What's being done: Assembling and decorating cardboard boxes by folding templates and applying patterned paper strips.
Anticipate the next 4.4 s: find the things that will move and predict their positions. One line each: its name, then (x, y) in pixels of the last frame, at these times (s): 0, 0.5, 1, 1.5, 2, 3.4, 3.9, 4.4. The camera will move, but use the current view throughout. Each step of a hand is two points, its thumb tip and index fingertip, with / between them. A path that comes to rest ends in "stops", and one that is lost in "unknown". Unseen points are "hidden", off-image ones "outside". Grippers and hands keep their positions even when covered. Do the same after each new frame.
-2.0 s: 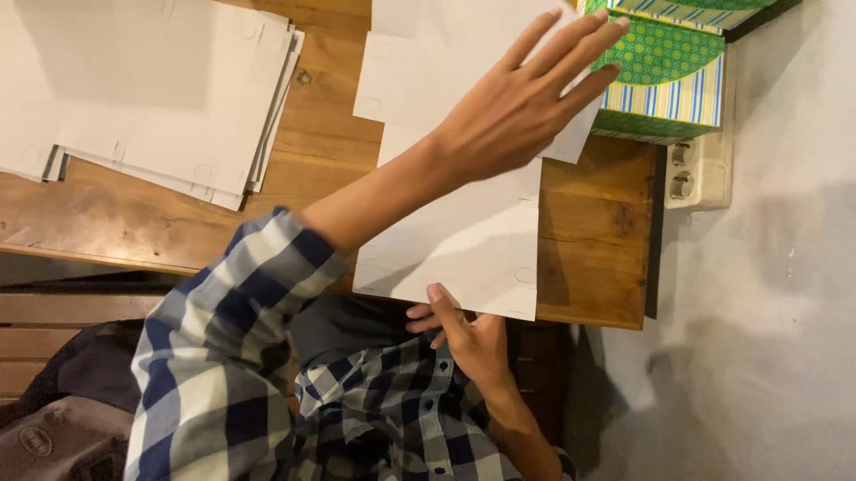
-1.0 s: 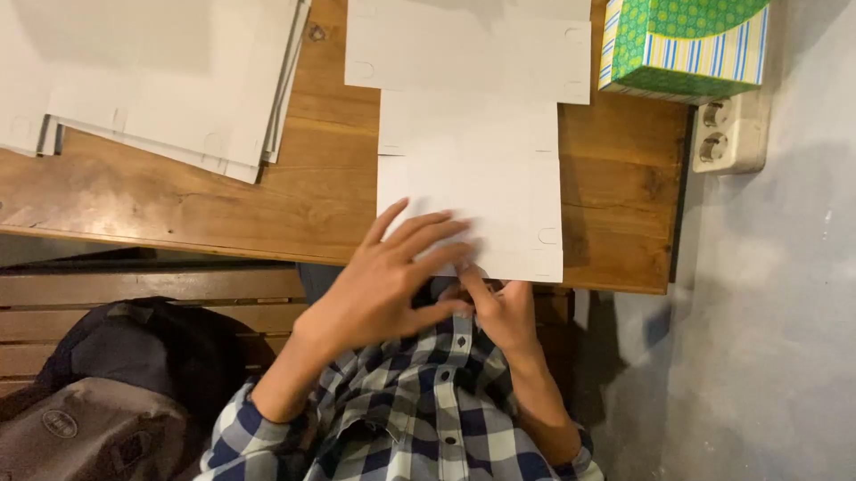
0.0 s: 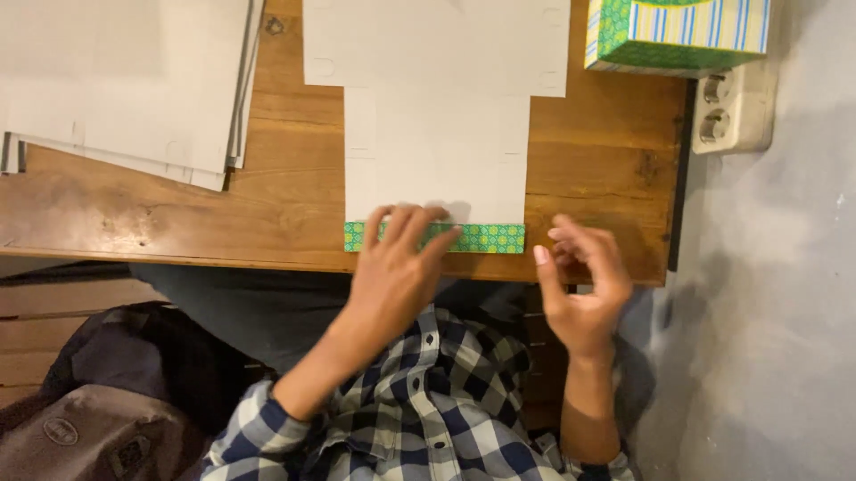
left hand: (426, 255)/(455, 235) (466, 299)/(458, 232) (454, 255)/(457, 235) (470, 299)/(484, 261) (474, 306)/(490, 258) (483, 270)/(470, 259) (505, 208)/(487, 183) (407, 27)/outside
right hand: (537, 248)/(558, 221) (463, 292)/(465, 242) (525, 271)/(535, 234) (536, 286)/(538, 265) (531, 296)/(527, 266) (498, 253)/(526, 180) (493, 260)/(522, 179) (493, 263)/(521, 181)

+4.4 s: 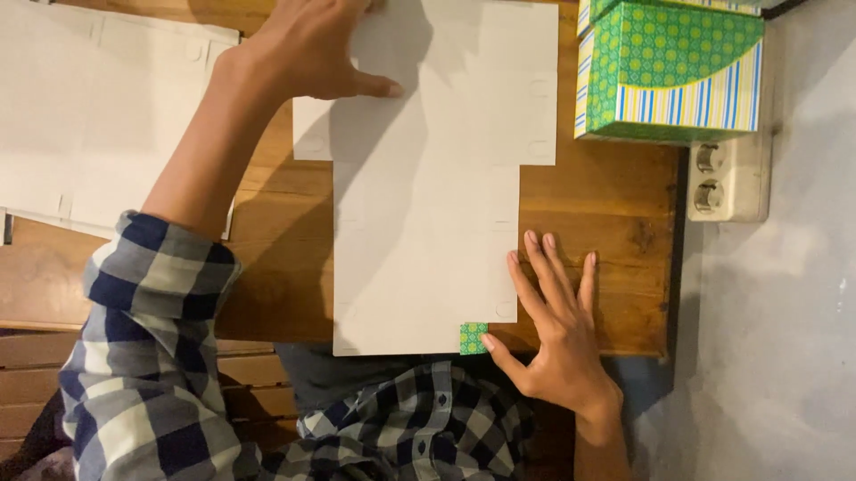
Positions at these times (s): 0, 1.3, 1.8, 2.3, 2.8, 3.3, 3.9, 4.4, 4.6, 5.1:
white cardboard box template with green patterned underside: (427, 168) (419, 176) (408, 179) (413, 125) (410, 118) (409, 122) stops
left hand: (395, 96)/(376, 11) (369, 120)/outside (316, 53)/(299, 8) unknown
right hand: (481, 336)/(508, 254) (479, 336)/(503, 253) (479, 339)/(499, 255) (464, 291)/(488, 204) (466, 285)/(489, 202) (464, 287)/(488, 204) (463, 285)/(488, 203) (462, 286)/(488, 203) (465, 270)/(488, 203) (462, 292)/(487, 204)

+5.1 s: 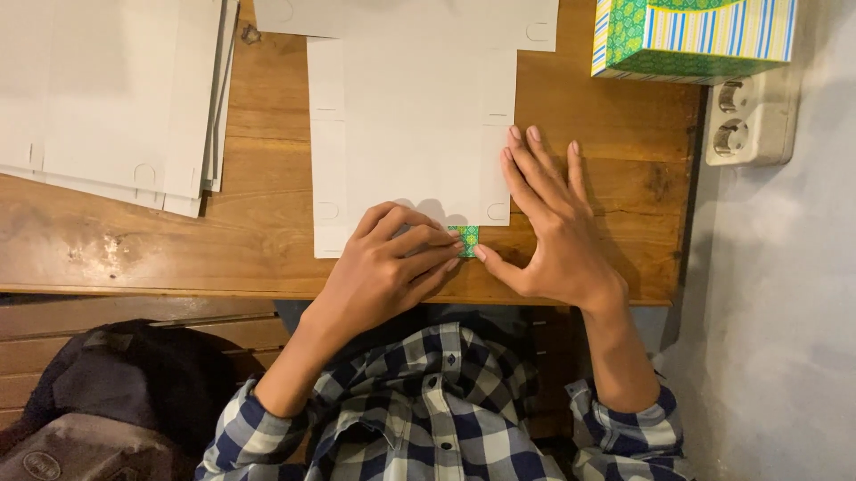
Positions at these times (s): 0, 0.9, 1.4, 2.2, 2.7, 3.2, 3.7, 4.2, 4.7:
left hand: (460, 258)/(463, 245) (414, 263)/(406, 248) (358, 273)/(316, 246) (360, 266)/(363, 254) (349, 224)/(335, 200) (345, 251)/(336, 205) (346, 255)/(334, 200) (346, 247)/(339, 200) (340, 257)/(340, 195)
right hand: (471, 247)/(499, 150) (479, 226)/(491, 170) (475, 254)/(454, 260) (421, 264)/(373, 242) (410, 267)/(375, 247) stops

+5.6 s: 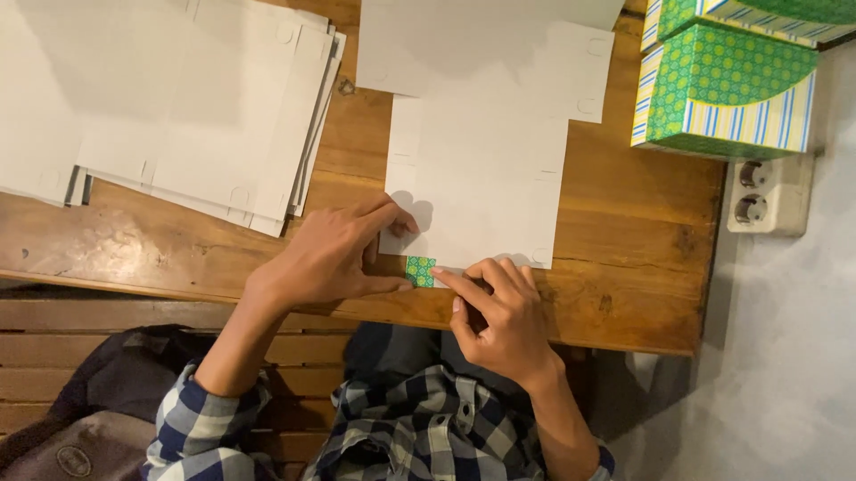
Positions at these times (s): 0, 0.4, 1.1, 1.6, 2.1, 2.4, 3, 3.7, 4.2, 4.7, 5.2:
left hand: (403, 290)/(405, 232) (407, 270)/(407, 233) (400, 295)/(414, 249) (406, 292)/(403, 250) (410, 243)/(393, 227) (412, 238)/(395, 215) (542, 314)/(530, 256) (532, 322)/(519, 257) (535, 321)/(526, 249) stops
right hand: (459, 296)/(435, 277) (460, 294)/(434, 275) (493, 298)/(460, 278) (532, 294)/(527, 287) (536, 255)/(548, 250) (531, 252)/(544, 243) (579, 238)/(570, 217) (548, 250)/(550, 220) (535, 248)/(561, 193) (539, 225)/(565, 188) (531, 251)/(558, 191)

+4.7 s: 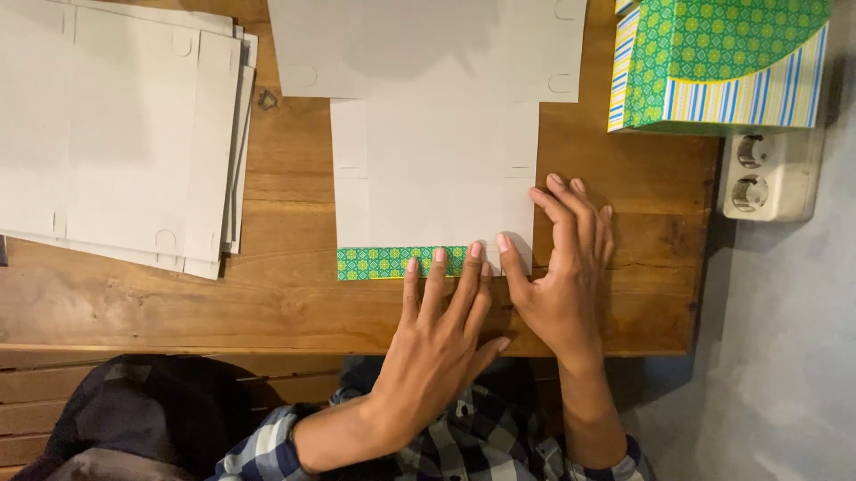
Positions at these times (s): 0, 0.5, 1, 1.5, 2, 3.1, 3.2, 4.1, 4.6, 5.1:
white cardboard box template with green patterned underside: (435, 104) (434, 101) (434, 103) (433, 102) (432, 106) (418, 101) (418, 102) (414, 113) (420, 113) (421, 108)
left hand: (506, 339)/(488, 265) (504, 337)/(491, 265) (504, 335)/(492, 266) (505, 335)/(490, 268) (504, 335)/(482, 275) (371, 279)/(337, 239) (370, 281)/(336, 239) (335, 270)/(299, 246) (326, 282)/(314, 253) (351, 281)/(350, 249)
right hand: (502, 238)/(530, 193) (497, 266)/(521, 198) (500, 253)/(531, 191) (501, 249)/(531, 191) (499, 271)/(506, 210) (415, 262)/(362, 246) (387, 283)/(346, 254) (432, 287)/(417, 273) (450, 277)/(444, 273) (440, 267)/(387, 251)

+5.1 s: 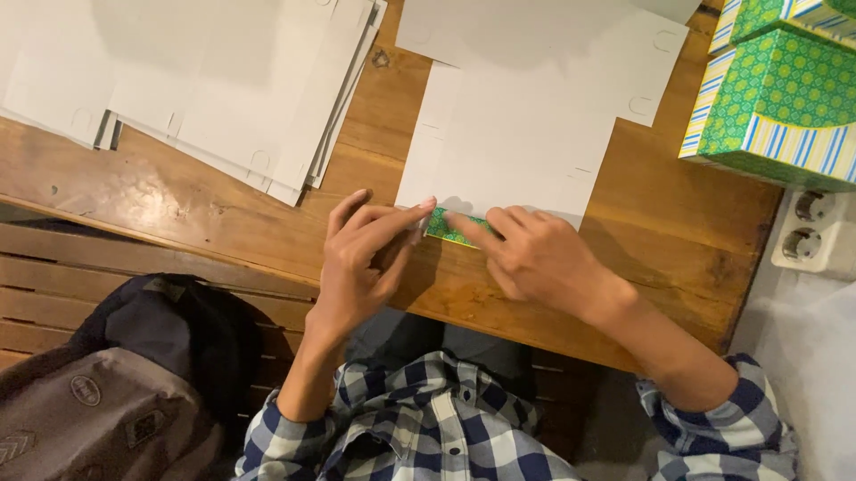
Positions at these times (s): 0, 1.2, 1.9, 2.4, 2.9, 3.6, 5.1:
left hand: (418, 233)/(430, 201) (427, 210)/(432, 186) (427, 230)/(433, 181) (423, 207)/(437, 178) (423, 227)/(441, 179) (421, 204)/(439, 176) (425, 207)/(440, 178)

